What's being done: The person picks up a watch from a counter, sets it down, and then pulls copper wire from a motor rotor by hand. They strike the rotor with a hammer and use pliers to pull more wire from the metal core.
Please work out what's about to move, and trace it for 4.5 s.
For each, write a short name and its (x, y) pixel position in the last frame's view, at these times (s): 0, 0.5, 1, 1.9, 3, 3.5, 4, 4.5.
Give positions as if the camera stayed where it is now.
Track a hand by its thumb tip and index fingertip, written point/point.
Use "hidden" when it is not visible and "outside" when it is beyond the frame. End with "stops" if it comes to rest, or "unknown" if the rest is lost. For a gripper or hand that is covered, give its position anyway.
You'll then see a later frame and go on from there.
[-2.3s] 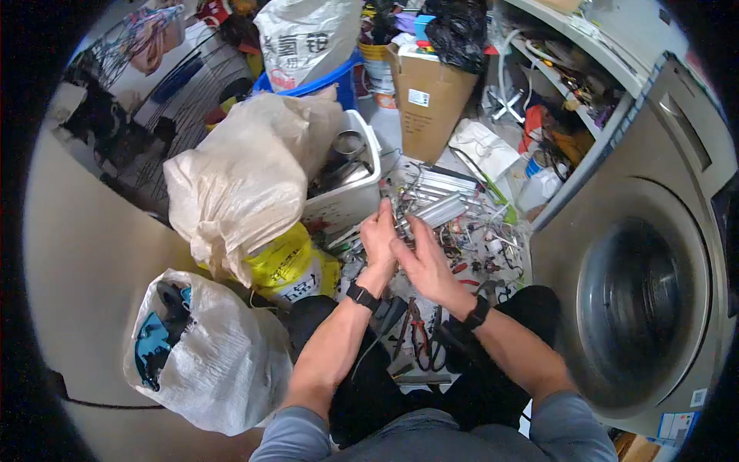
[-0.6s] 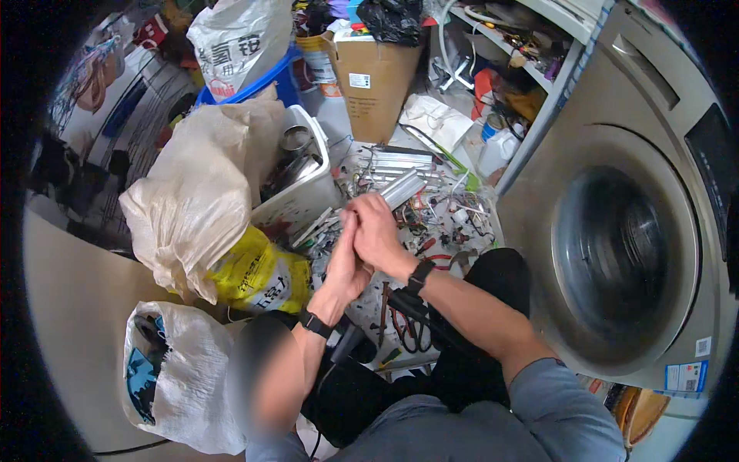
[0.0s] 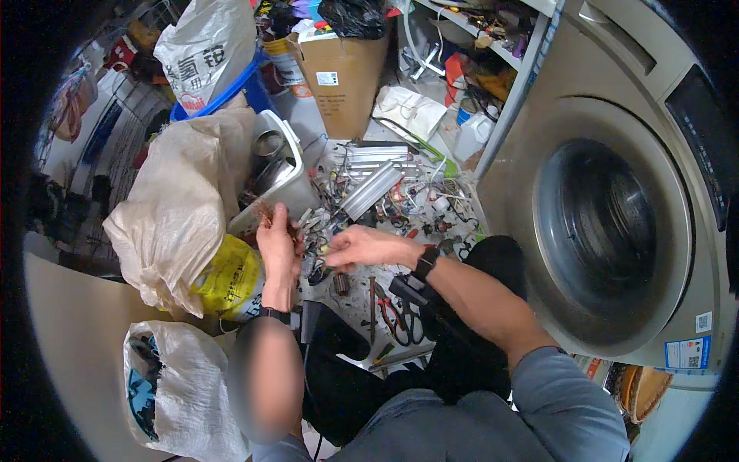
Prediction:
bundle of copper wire: (289, 231) (335, 242) (334, 240) (331, 236) (356, 237) (336, 226) hidden hidden
left hand: (279, 206)/(283, 212) (353, 250)/(351, 234) (351, 249)/(356, 250) (345, 238)/(340, 226) (386, 250)/(386, 247) (310, 231)/(292, 219) (255, 246)/(244, 239) (258, 276)/(247, 270)
right hand: (326, 261)/(337, 266) (325, 211)/(321, 213) (316, 233)/(312, 220) (339, 203)/(348, 213) (351, 208)/(350, 209) (354, 179)/(355, 189) (334, 204)/(347, 201) (314, 215)/(322, 208)

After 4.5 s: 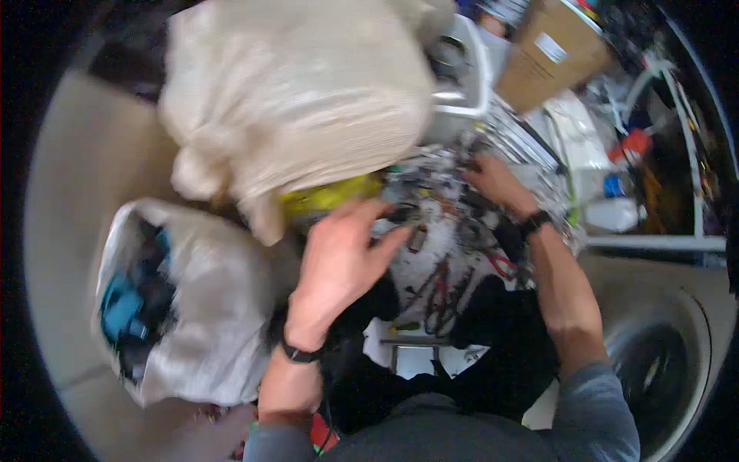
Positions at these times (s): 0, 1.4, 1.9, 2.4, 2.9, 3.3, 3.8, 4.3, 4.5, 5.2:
right hand: (468, 175)/(476, 172) (414, 250)/(406, 232) (441, 236)/(445, 218) (437, 248)/(436, 234) (430, 228)/(430, 214) (438, 241)/(437, 229) (437, 234)/(435, 227) (432, 251)/(432, 240) (435, 247)/(434, 233) (432, 230)/(432, 223)

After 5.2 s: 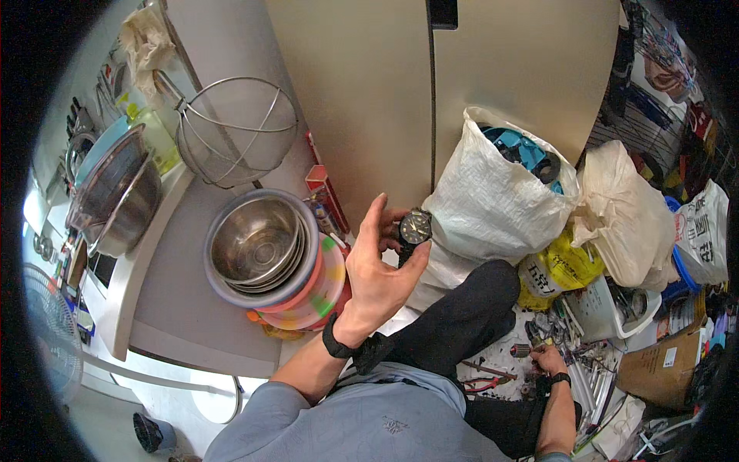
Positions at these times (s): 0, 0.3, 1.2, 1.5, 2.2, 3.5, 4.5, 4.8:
black-dial wristwatch: (415, 226) (415, 225) (418, 226) (418, 225) (306, 218) hidden hidden hidden
motor rotor with copper windings: (521, 350) (521, 350) (521, 350) (521, 350) (521, 350) (521, 350) (505, 345) (511, 359)
left hand: (424, 244)/(383, 192) (425, 243)/(385, 192) (426, 244)/(387, 193) (427, 242)/(390, 192) (314, 234)/(262, 199) (226, 226)/(229, 203) (583, 321)/(591, 309) (584, 328)/(591, 318)
right hand: (534, 354)/(537, 352) (538, 355)/(541, 353) (535, 354)/(539, 354) (534, 354)/(539, 353) (532, 352)/(537, 352) (561, 344)/(563, 347) (511, 342)/(509, 356) (514, 353)/(510, 363)

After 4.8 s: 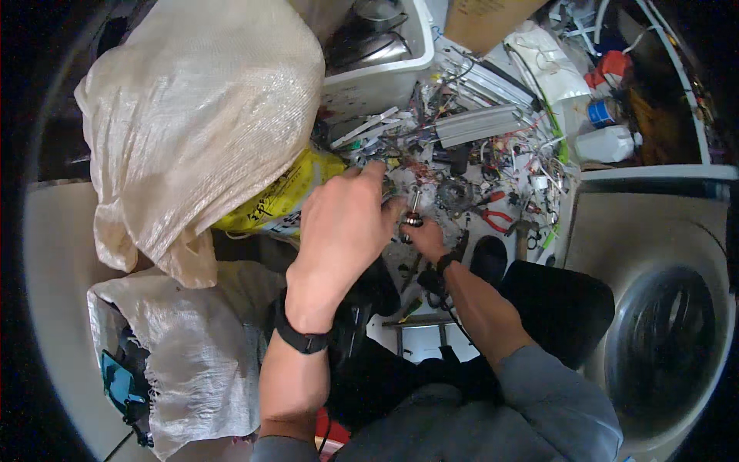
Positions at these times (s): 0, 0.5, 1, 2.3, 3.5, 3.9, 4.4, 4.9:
motor rotor with copper windings: (411, 223) (525, 203) (539, 219) (523, 241) (514, 241) (534, 283) (555, 291) (522, 235)
left hand: (398, 203)/(380, 173) (503, 201)/(489, 160) (550, 227)/(546, 166) (548, 260)/(537, 188) (520, 235)/(486, 146) (518, 243)/(522, 183) (537, 295)/(558, 209) (527, 250)/(510, 176)
right hand: (403, 227)/(417, 224) (499, 222)/(509, 181) (550, 260)/(566, 190) (560, 216)/(558, 203) (546, 203)/(541, 191) (568, 215)/(567, 215) (594, 210)/(582, 189) (543, 208)/(522, 171)

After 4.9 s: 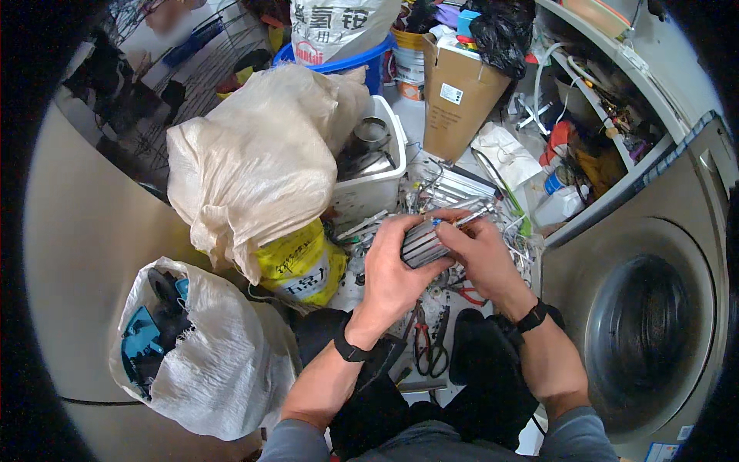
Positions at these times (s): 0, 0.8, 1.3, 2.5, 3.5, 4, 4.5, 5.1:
motor rotor with copper windings: (426, 241) (409, 233) (415, 239) (428, 261) (421, 247) (416, 252) (414, 248) (421, 268)
left hand: (442, 259)/(416, 216) (410, 244)/(400, 214) (398, 253)/(401, 220) (416, 259)/(423, 240) (439, 273)/(422, 232) (429, 264)/(409, 230) (432, 268)/(415, 229) (405, 251)/(432, 235)
right hand: (439, 229)/(431, 218) (439, 229)/(430, 208) (437, 233)/(429, 215) (445, 259)/(435, 231) (438, 249)/(439, 232) (438, 241)/(439, 233) (447, 224)/(440, 219) (438, 236)/(435, 235)

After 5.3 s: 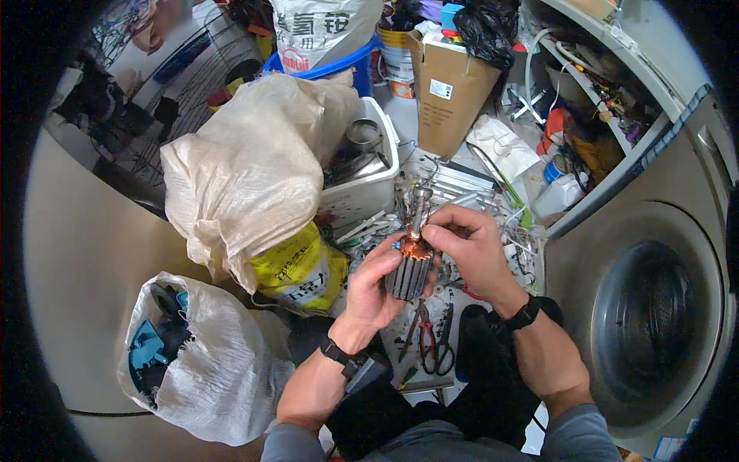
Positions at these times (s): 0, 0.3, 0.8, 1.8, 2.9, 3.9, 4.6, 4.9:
motor rotor with copper windings: (410, 266) (411, 267) (405, 273) (402, 254) (394, 246) (367, 237) (393, 236) (420, 250)
wooden-handled hammer: hidden hidden hidden hidden hidden (499, 338) (498, 324) (508, 321)
left hand: (395, 252)/(424, 234) (398, 258)/(420, 233) (380, 257)/(419, 240) (428, 269)/(402, 232) (396, 226)/(402, 222) (362, 214)/(382, 215) (390, 223)/(396, 215) (420, 241)/(420, 230)
right hand: (426, 233)/(423, 235) (432, 229)/(427, 229) (429, 245)/(419, 236) (426, 256)/(418, 232) (525, 237)/(523, 229) (509, 391)/(510, 394) (505, 339)/(511, 333) (508, 335)/(511, 326)

